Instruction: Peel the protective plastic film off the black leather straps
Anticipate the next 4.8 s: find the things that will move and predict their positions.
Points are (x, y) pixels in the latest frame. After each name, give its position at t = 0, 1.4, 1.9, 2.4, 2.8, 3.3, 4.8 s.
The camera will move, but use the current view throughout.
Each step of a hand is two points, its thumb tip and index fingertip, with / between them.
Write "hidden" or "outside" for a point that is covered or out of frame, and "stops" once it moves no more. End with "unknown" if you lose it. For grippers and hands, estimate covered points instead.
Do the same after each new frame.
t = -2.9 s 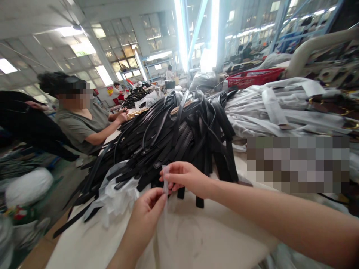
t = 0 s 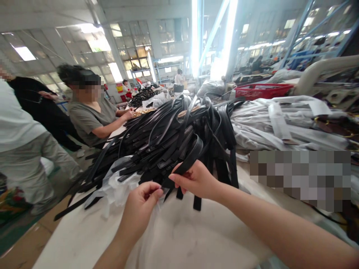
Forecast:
translucent plastic sleeve: (150, 232) (159, 220) (161, 223) (163, 216) (163, 224) (156, 230) hidden
black leather strap: (190, 158) (182, 161) (179, 169) (177, 165) (173, 174) (165, 196) hidden
left hand: (163, 189)/(163, 191) (173, 192)/(173, 209) (173, 192)/(174, 206) (174, 192)/(177, 205) (174, 191)/(176, 203) (168, 188)/(171, 199) outside/(91, 257)
right hand: (170, 179)/(175, 185) (168, 170)/(165, 182) (175, 159)/(171, 169) (170, 170)/(168, 177) (167, 179)/(165, 186) (164, 181)/(178, 193) (162, 212)/(169, 221)

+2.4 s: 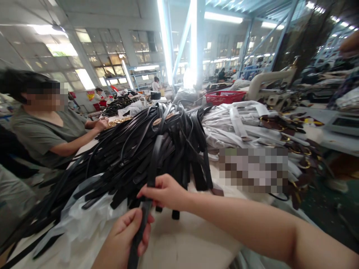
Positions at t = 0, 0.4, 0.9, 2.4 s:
translucent plastic sleeve: (137, 241) (137, 251) (129, 261) hidden
black leather strap: (151, 178) (147, 189) (139, 216) hidden
left hand: (148, 209)/(154, 222) (148, 208)/(153, 220) (142, 205)/(147, 217) outside
right hand: (143, 185)/(143, 193) (139, 197)/(139, 204) (137, 199)/(154, 209) (136, 236)/(146, 244)

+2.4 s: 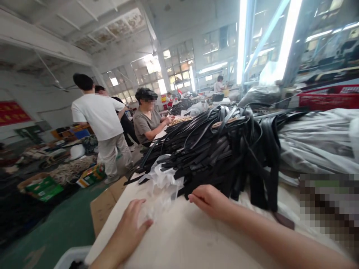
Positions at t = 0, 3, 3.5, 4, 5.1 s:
translucent plastic sleeve: hidden (142, 250) (161, 233) (194, 208) (187, 191)
right hand: (189, 197)/(194, 208) outside/(146, 243) (202, 233)/(204, 227) (206, 188)/(201, 187) (214, 163)/(225, 171)

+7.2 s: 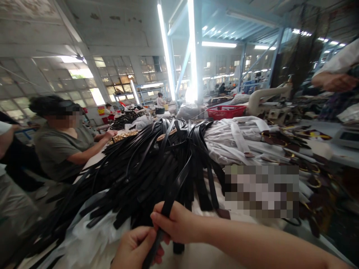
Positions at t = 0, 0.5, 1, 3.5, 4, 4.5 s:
left hand: (158, 226)/(164, 241) (157, 236)/(157, 263) (161, 231)/(163, 255) unknown
right hand: (149, 217)/(157, 227) (152, 205)/(159, 219) (182, 157)/(181, 167) unknown

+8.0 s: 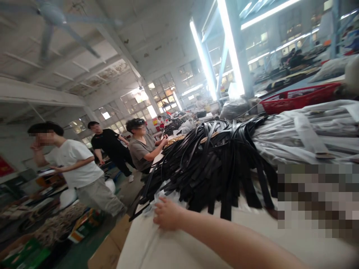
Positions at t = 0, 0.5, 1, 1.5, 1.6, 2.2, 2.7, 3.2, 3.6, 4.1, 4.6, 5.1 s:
translucent plastic sleeve: (158, 202) (155, 210) (177, 237) (201, 214) (200, 215) (200, 216) (198, 214) (198, 222) (193, 227) (193, 229) (191, 239) (189, 250)
black leather strap: hidden hidden hidden hidden hidden (203, 148) (202, 159) (204, 165) (204, 172) (208, 165) (204, 180) (197, 196)
right hand: (160, 231)/(157, 225) (165, 212)/(159, 205) (194, 225)/(184, 221) (202, 193)/(203, 196) (201, 191)/(203, 194) (195, 164)/(204, 166) (195, 185)/(204, 187) (200, 172)/(200, 178) (197, 186)/(200, 192) (199, 186)/(199, 189) (201, 174)/(202, 182) (196, 183)/(204, 191)

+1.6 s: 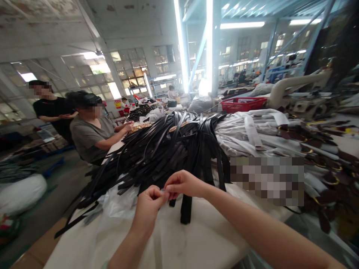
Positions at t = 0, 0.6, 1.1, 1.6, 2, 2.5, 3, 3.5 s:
translucent plastic sleeve: (161, 217) (160, 217) (158, 216) (158, 226) (151, 234) (150, 239) (146, 253) outside
black leather strap: hidden (172, 138) (170, 151) (171, 157) (169, 165) (175, 158) (170, 175) (159, 194)
left hand: (171, 192)/(161, 202) (167, 198)/(165, 202) (166, 197)/(167, 200) (169, 194)/(168, 203) (163, 190)/(167, 197) (165, 199)/(164, 211) (166, 199)/(164, 212) (163, 193)/(162, 206)
right hand: (165, 189)/(166, 191) (161, 157)/(170, 158) (158, 183)/(168, 183) (166, 166)/(165, 172) (160, 183)/(162, 188) (163, 182)/(163, 185) (166, 169)/(167, 176) (160, 179)/(168, 188)

